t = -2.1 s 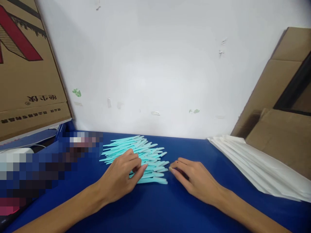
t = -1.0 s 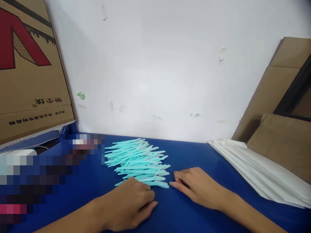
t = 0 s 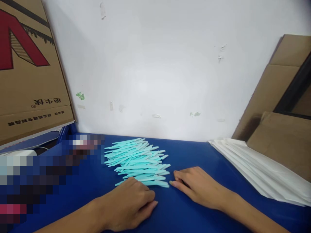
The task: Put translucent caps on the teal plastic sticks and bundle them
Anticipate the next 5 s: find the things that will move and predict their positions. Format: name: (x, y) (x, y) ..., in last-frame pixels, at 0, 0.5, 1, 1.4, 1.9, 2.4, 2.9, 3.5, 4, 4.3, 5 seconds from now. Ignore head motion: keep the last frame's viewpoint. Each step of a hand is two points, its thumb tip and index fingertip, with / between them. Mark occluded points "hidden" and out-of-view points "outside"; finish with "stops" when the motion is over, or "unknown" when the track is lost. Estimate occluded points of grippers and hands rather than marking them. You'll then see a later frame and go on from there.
large bunch of teal plastic sticks: (144, 171) (144, 171) (144, 171) (144, 171) (144, 171) (144, 171) (144, 171) (143, 168) (144, 167) (151, 178) (146, 177)
left hand: (154, 204)/(144, 212) (155, 203)/(143, 212) (155, 200)/(144, 210) (139, 156)/(138, 158) (138, 155)/(134, 151) (137, 159)/(135, 152) (138, 163)/(134, 155) (132, 163)/(133, 162) (127, 166)/(140, 156) (141, 181)/(152, 171) (135, 182)/(144, 176)
right hand: (173, 182)/(184, 189) (173, 181)/(183, 188) (173, 182)/(183, 188) (173, 181)/(184, 188) (174, 181)/(183, 188) (173, 182)/(183, 189) (173, 182)/(183, 189) (174, 182)/(184, 189) (191, 154)/(182, 149) (172, 150)/(156, 145) (161, 151)/(145, 158)

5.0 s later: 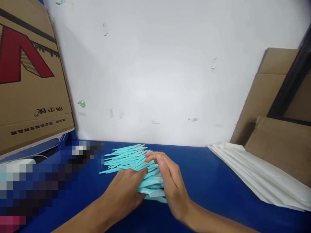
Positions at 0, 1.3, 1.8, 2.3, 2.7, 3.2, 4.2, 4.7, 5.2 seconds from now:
large bunch of teal plastic sticks: (147, 183) (150, 182) (151, 180) (151, 179) (149, 177) (148, 174) (151, 179) stops
translucent cap: hidden hidden hidden (172, 169) (179, 155) (186, 161) (187, 160) (190, 160) hidden
left hand: (135, 190)/(144, 183) (162, 184)/(161, 191) (163, 184)/(160, 194) (161, 185)/(158, 197) (160, 182)/(155, 196) (157, 179)/(155, 191) (160, 183)/(154, 191) (163, 191)/(151, 203) (161, 187)/(150, 201)
right hand: (160, 158)/(145, 165) (167, 172)/(166, 165) (167, 169)/(166, 167) (168, 169)/(165, 170) (181, 153)/(178, 157) (187, 159)/(187, 161) (190, 161)/(190, 158) (166, 181)/(166, 177) (176, 166)/(175, 165)

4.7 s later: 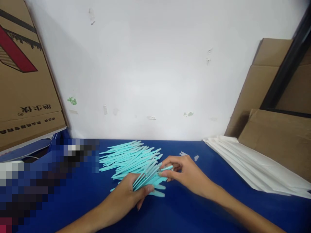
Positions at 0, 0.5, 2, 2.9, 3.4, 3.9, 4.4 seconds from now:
large bunch of teal plastic sticks: (144, 177) (144, 177) (135, 160) stops
small bunch of teal plastic sticks: (155, 177) (159, 172) (162, 164) (153, 170) (143, 164) (144, 166) (145, 169)
translucent cap: (184, 154) hidden hidden hidden hidden (174, 158) (166, 159)
left hand: (157, 186)/(145, 198) (155, 183)/(144, 197) (138, 161)/(132, 155) (155, 172)/(154, 180) (145, 166)/(143, 175) (145, 168)/(144, 178) (146, 169)/(144, 182)
right hand: (160, 176)/(161, 172) (170, 161)/(170, 160) (175, 153)/(174, 154) (164, 161)/(162, 159) (185, 156)/(183, 160) (175, 158)/(172, 159) (168, 158)/(165, 157)

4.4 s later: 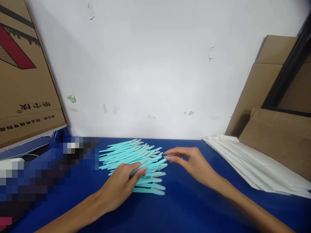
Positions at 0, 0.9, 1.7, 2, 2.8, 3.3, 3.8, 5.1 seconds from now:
translucent cap: (166, 157) (170, 159) (171, 153) (171, 155) (183, 178) (189, 189) (192, 215) (169, 161)
left hand: (147, 167)/(144, 180) (148, 170)/(140, 183) (145, 165)/(137, 178) (145, 166)/(136, 179) (147, 167)/(136, 180) (146, 168)/(135, 181) (148, 170)/(137, 184) (149, 173)/(141, 185)
right hand: (168, 157)/(165, 156) (166, 162)/(171, 157) (175, 154)/(178, 149) (174, 155)/(177, 151) (180, 156)/(178, 152) (176, 158)/(179, 161) (192, 227)/(191, 217) (173, 161)/(167, 161)

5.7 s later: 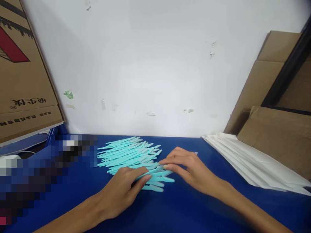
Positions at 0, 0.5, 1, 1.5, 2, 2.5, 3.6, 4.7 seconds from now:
small bunch of teal plastic sticks: (151, 173) (147, 167) (145, 161) (144, 161) (146, 163) (146, 163) (150, 167) hidden
translucent cap: (196, 153) (195, 154) (176, 158) (169, 156) (168, 156) (169, 160) (166, 165) hidden
left hand: (151, 177)/(143, 188) (146, 167)/(138, 178) (144, 163)/(137, 173) (144, 163)/(143, 169) (146, 165)/(146, 169) (147, 166)/(147, 171) (150, 171)/(148, 180) (142, 169)/(143, 165)
right hand: (166, 164)/(158, 163) (193, 158)/(193, 157) (175, 157)/(178, 159) (171, 161)/(169, 154) (172, 156)/(166, 159) (172, 159)/(166, 163) (166, 165)/(165, 143) unknown

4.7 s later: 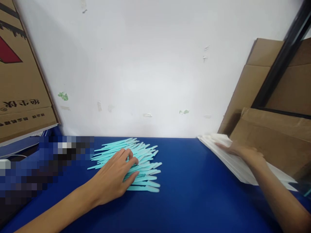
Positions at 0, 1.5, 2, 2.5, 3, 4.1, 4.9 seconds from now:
large bunch of teal plastic sticks: (138, 162) (138, 167) (139, 168) (136, 168) (135, 167) (134, 160) (136, 165)
single teal plastic stick: hidden hidden hidden hidden hidden (142, 176) (156, 201)
left hand: (138, 170)/(138, 166) (136, 191)/(137, 191) (135, 177)/(137, 172) (133, 174)/(131, 173) (133, 172)/(129, 175) (134, 165)/(131, 169) (139, 166)/(132, 178)

